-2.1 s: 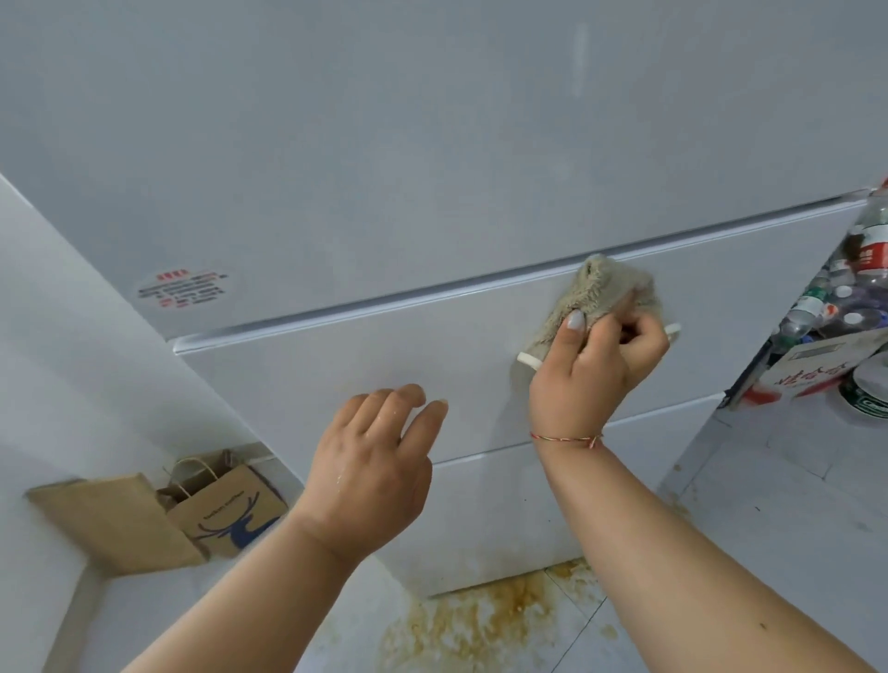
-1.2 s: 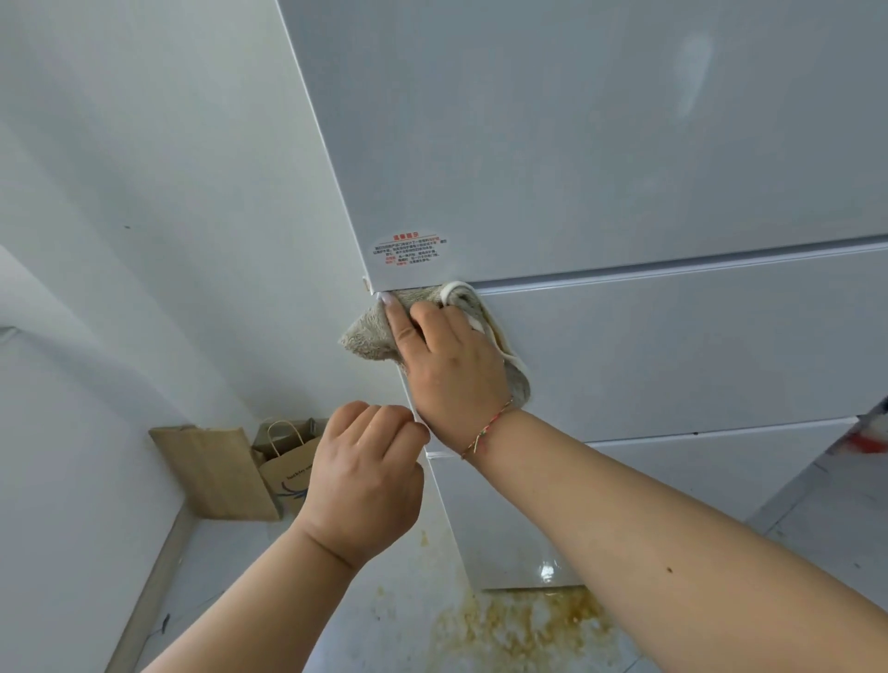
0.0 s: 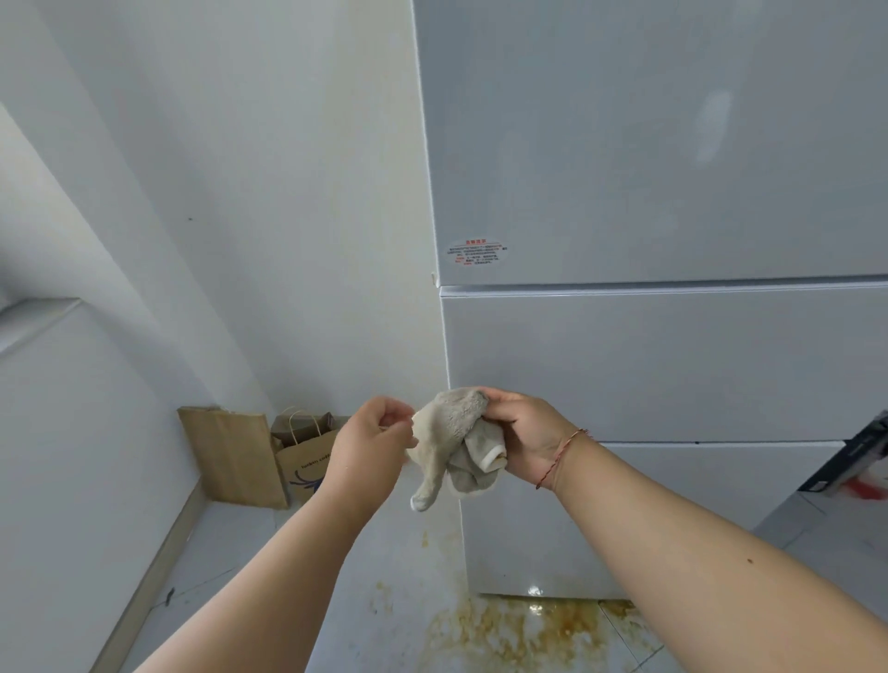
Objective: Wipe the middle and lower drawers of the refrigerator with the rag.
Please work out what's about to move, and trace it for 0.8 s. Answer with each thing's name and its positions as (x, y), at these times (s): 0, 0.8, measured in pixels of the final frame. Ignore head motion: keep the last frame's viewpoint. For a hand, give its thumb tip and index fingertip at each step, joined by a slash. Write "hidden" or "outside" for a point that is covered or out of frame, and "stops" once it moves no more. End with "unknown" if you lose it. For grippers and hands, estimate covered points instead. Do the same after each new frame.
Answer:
grey and yellow rag: (455, 441) (113, 570)
left hand: (395, 428)/(412, 416) (61, 623)/(93, 626)
right hand: (469, 409)/(445, 402) (105, 439)/(80, 527)

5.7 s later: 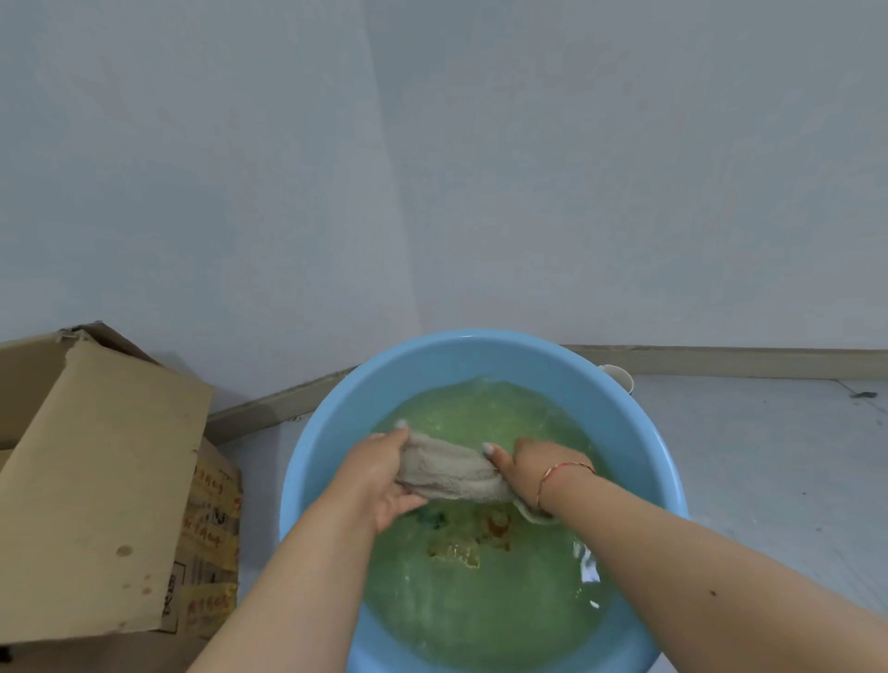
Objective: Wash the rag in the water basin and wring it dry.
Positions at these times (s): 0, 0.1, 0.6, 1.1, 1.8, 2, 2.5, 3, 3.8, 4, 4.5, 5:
grey and yellow rag: (455, 469) (453, 487) (467, 402) (456, 433) (444, 465) (442, 475) (463, 442) (452, 458) (448, 400) (474, 381) (485, 440) (466, 428)
left hand: (412, 419)/(419, 434) (410, 459)/(383, 441) (474, 458)/(457, 427) (410, 370)/(448, 371) (447, 407)/(436, 415) (428, 426)/(433, 436) (424, 383)/(432, 355) (438, 396)/(432, 404) (417, 278)/(481, 284) (486, 291)/(454, 315) (481, 402)/(470, 396) (455, 385)/(452, 388)
right hand: (490, 453)/(512, 461) (481, 486)/(518, 492) (510, 403)/(496, 386) (420, 459)/(429, 455) (446, 516)/(469, 508) (476, 479)/(459, 456) (450, 446)/(438, 474) (466, 484)/(468, 471) unknown

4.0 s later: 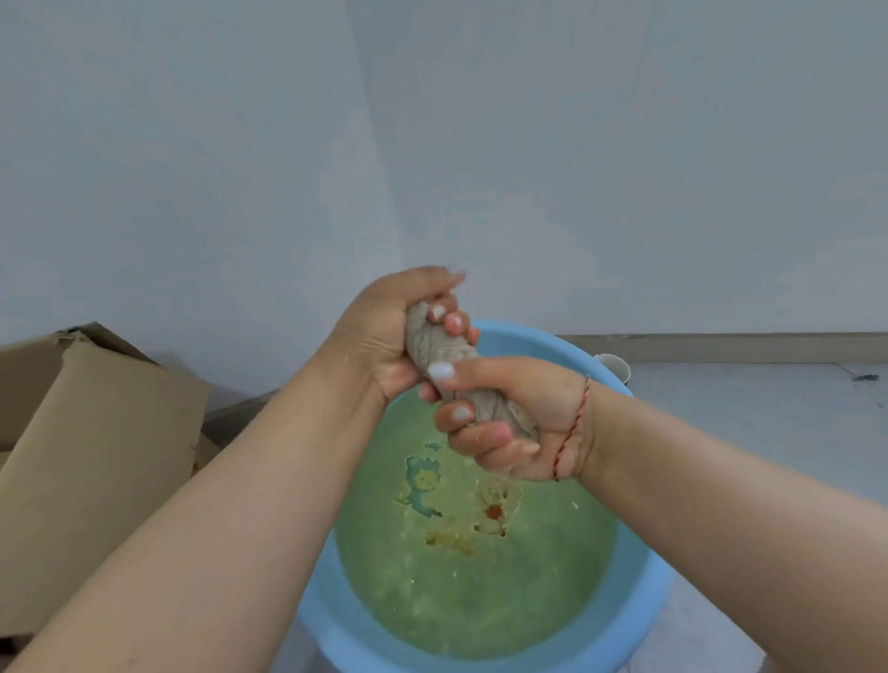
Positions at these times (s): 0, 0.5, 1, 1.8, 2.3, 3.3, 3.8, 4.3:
grey and yellow rag: (455, 368) (477, 429) (458, 417) (420, 380) (415, 385) (446, 359) (520, 260) hidden
left hand: (468, 278)/(434, 302) (472, 391)/(460, 386) (446, 375)/(443, 378) (424, 354)/(432, 363) (389, 311)/(425, 327) (400, 312)/(399, 318) (482, 258)/(476, 210) unknown
right hand: (427, 388)/(436, 400) (468, 443)/(465, 446) (468, 438)/(477, 404) (538, 279)/(469, 320) (450, 309)/(476, 317) (481, 318)/(471, 311) (577, 280)/(586, 261) unknown

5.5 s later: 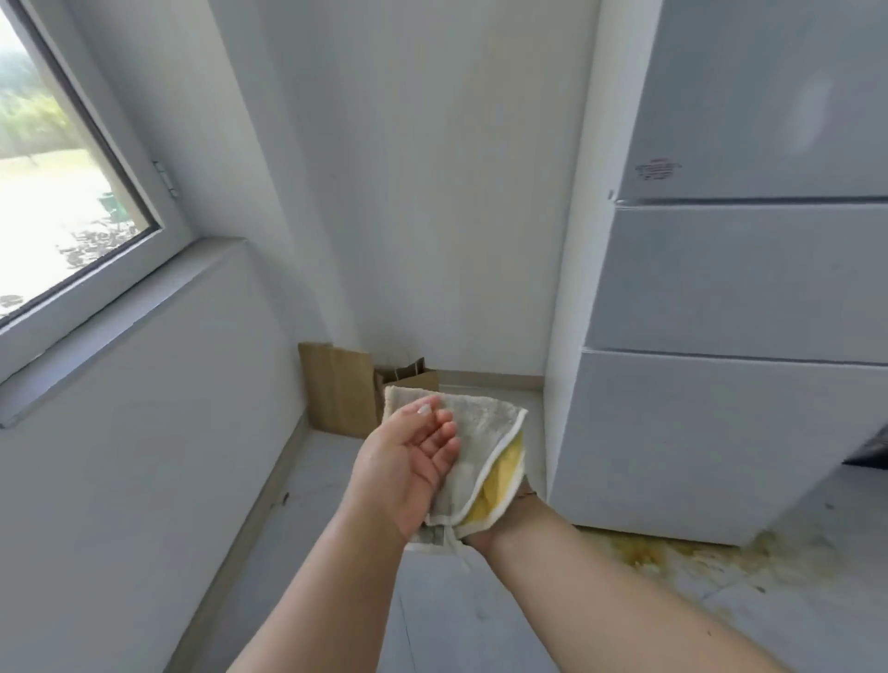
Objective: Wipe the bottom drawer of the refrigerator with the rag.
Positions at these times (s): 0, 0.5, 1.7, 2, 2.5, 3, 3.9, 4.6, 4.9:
grey and yellow rag: hidden (781, 449) outside outside outside (723, 395) (843, 381) (880, 406) outside
white bottom refrigerator door: (701, 451) (701, 451) (708, 428) (718, 438) (744, 471) (768, 451) (732, 450) (725, 447) (710, 446)
left hand: (428, 406)/(440, 400) (647, 388)/(652, 385) (589, 357)/(603, 353) (597, 365)/(601, 371) (631, 410)/(644, 414) (592, 389)/(616, 405) (600, 376)/(590, 398) (613, 362)/(585, 376) (593, 353)/(567, 371)

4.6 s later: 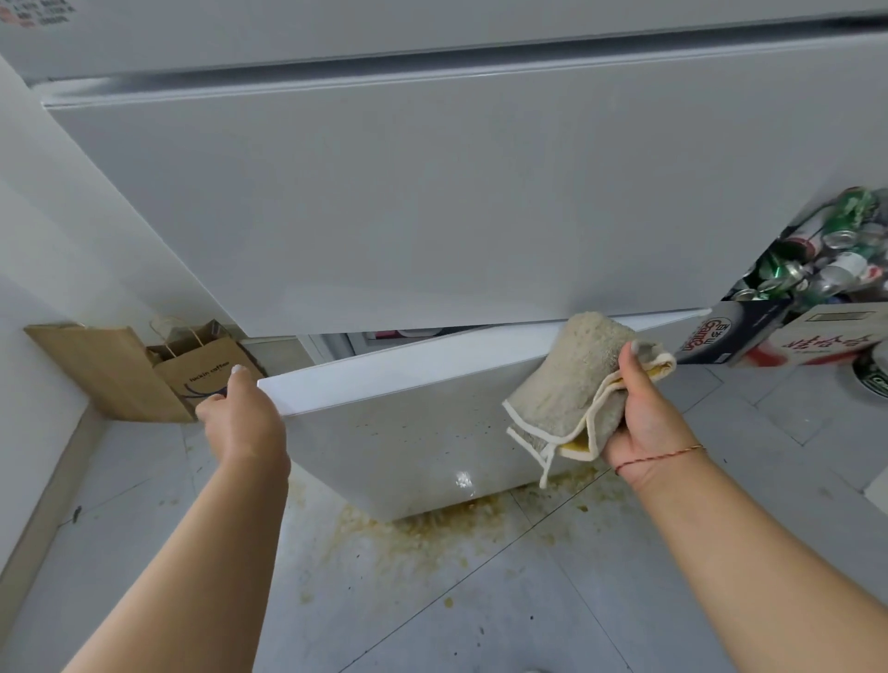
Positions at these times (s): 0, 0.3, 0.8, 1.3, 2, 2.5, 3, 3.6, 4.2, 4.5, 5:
grey and yellow rag: (580, 389) (606, 388) (602, 401) (586, 387) (474, 356) (455, 368) (375, 367) (324, 358) (386, 368) (334, 388) (508, 380)
white bottom refrigerator door: (472, 423) (464, 419) (463, 403) stops
left hand: (233, 375)/(224, 392) (221, 358)/(218, 379) (256, 338)/(274, 350) (398, 400)/(403, 389) (384, 407)/(388, 402) (346, 415)/(355, 418) (281, 418)/(279, 377) (233, 404)/(257, 381) (269, 420)/(289, 416) (267, 424)/(285, 422) (347, 413)/(362, 416)
right hand: (622, 340)/(583, 347) (655, 346)/(614, 346) (652, 363)/(617, 363) (611, 369)/(599, 342) (431, 356)/(476, 326) (422, 377)/(425, 355) (354, 385)/(336, 361) (299, 382)/(274, 349) (359, 382)/(345, 355) (320, 405)/(291, 385) (480, 376)/(486, 358)

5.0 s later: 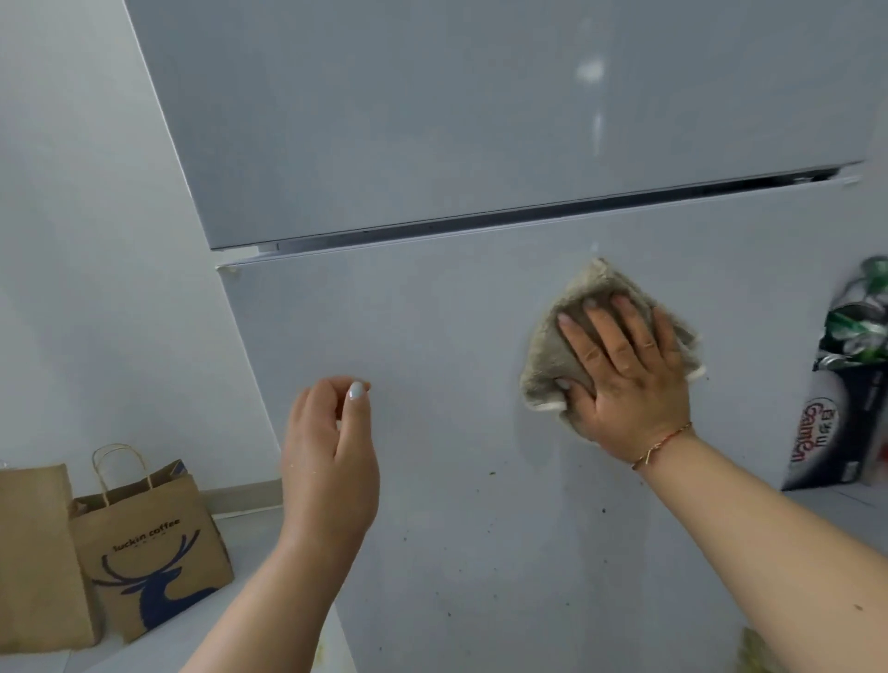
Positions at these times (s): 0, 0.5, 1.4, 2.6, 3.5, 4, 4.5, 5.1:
grey and yellow rag: (608, 344) (535, 360) (841, 240) (581, 431) (609, 453) (484, 482) (760, 448) (568, 515)
left hand: (349, 386)/(375, 393) (468, 349)/(463, 327) (560, 358)/(550, 346) (496, 437)/(494, 426) (444, 493)/(453, 488) (425, 514)/(435, 519) (505, 518)/(514, 526) (401, 576)/(418, 587)
right hand: (558, 363)/(566, 306) (481, 388)/(472, 332) (765, 221)/(827, 179) (508, 444)/(534, 385) (541, 444)/(603, 410) (473, 515)/(436, 496) (700, 445)/(755, 404) (512, 508)/(560, 473)

